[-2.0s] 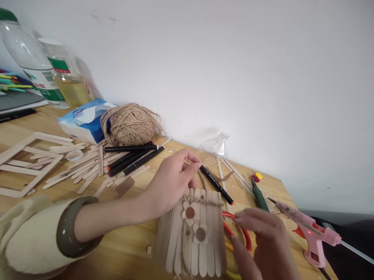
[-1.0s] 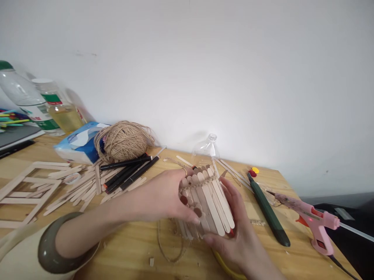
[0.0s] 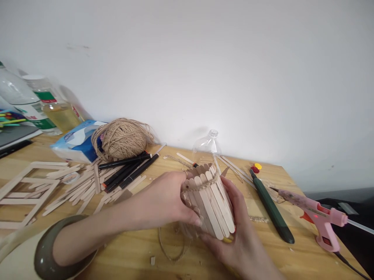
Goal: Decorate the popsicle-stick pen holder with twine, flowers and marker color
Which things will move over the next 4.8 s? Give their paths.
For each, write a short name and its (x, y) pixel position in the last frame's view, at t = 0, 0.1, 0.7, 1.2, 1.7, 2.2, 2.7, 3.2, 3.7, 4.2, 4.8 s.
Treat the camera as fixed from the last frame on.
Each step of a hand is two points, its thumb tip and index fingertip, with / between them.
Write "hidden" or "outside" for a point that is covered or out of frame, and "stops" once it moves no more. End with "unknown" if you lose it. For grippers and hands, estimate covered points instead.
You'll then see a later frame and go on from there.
popsicle-stick pen holder: (207, 202) (207, 202) (203, 204) (200, 205) (203, 205) (200, 204) (203, 202) (206, 201) (207, 200) (201, 200) (194, 197)
left hand: (202, 227)/(212, 201) (202, 228)/(212, 201) (196, 236)/(207, 179) (178, 142)/(175, 150) (203, 201)/(197, 174) (206, 197)/(203, 194) (202, 186)/(202, 187) (199, 194)/(192, 202) (199, 187)/(194, 197) (199, 166)/(192, 180) (196, 170)/(182, 188)
right hand: (202, 225)/(219, 178) (201, 225)/(220, 178) (201, 231)/(216, 178) (212, 227)/(215, 180) (210, 226)/(215, 180) (203, 224)/(212, 181) (210, 219)/(213, 179) (203, 220)/(215, 180) (205, 221)/(215, 179) (211, 217)/(214, 180) (212, 207)/(208, 199)

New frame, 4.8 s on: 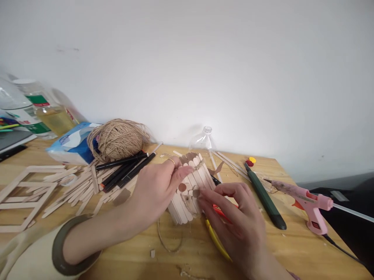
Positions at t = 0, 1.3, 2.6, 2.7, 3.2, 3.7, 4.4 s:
popsicle-stick pen holder: (188, 189) (185, 190) (189, 180) (188, 180) (185, 172) (184, 182) (183, 173)
left hand: (190, 164)/(177, 182) (190, 160)/(174, 179) (194, 173)/(178, 186) (197, 178)/(179, 189) (185, 159)/(172, 172) (185, 160)/(172, 176) (175, 146)/(164, 166)
right hand: (207, 198)/(201, 191) (207, 202)/(201, 206) (216, 184)/(210, 187) (216, 184)/(209, 188) (218, 175)/(211, 180) (213, 179)/(205, 177) (217, 183)/(212, 192)

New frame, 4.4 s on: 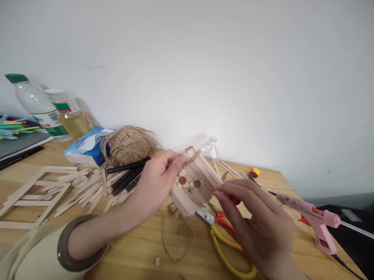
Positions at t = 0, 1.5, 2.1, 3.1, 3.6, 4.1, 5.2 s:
popsicle-stick pen holder: (192, 181) (205, 191) (201, 192) (200, 192) (199, 192) (198, 194) (197, 195)
left hand: (185, 155)/(174, 174) (190, 168)/(191, 176) (206, 194)/(210, 183) (204, 197)/(207, 184) (205, 195)/(205, 183) (202, 195)/(203, 191) (205, 189)/(202, 189)
right hand: (224, 192)/(220, 201) (216, 189)/(220, 168) (209, 195)/(212, 171) (210, 197)/(212, 172) (209, 196)/(211, 172) stops

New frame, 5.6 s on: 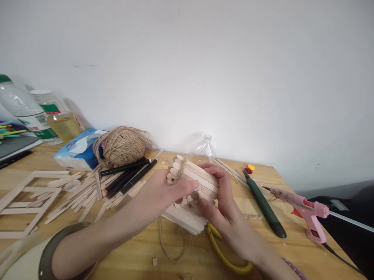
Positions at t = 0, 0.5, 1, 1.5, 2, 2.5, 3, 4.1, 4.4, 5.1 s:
popsicle-stick pen holder: (192, 194) (193, 193) (193, 193) (193, 193) (193, 193) (197, 193) (198, 193) (182, 189) (179, 189) (172, 174)
left hand: (197, 181)/(187, 192) (197, 193)/(201, 186) (195, 195)/(203, 184) (195, 195)/(206, 183) (190, 193)/(191, 185) (201, 197)/(202, 192) (196, 202)/(195, 200) (185, 166)/(181, 184) (187, 172)/(181, 193) (190, 168)/(176, 170)
right hand: (200, 193)/(203, 172) (208, 191)/(206, 171) (206, 190)/(205, 170) (205, 191)/(205, 172) (203, 190)/(205, 171) (204, 194)/(212, 174) (209, 200)/(213, 176) (210, 196)/(196, 188) (204, 197)/(195, 193) (226, 183)/(233, 201)

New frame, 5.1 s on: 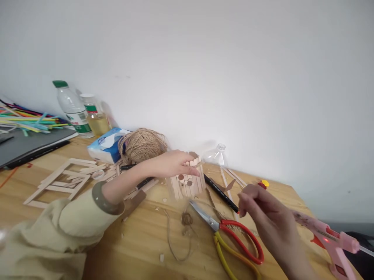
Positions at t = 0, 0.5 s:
left hand: (204, 174)/(189, 174) (204, 173)/(204, 171)
right hand: (238, 193)/(244, 212) (221, 215)/(219, 234)

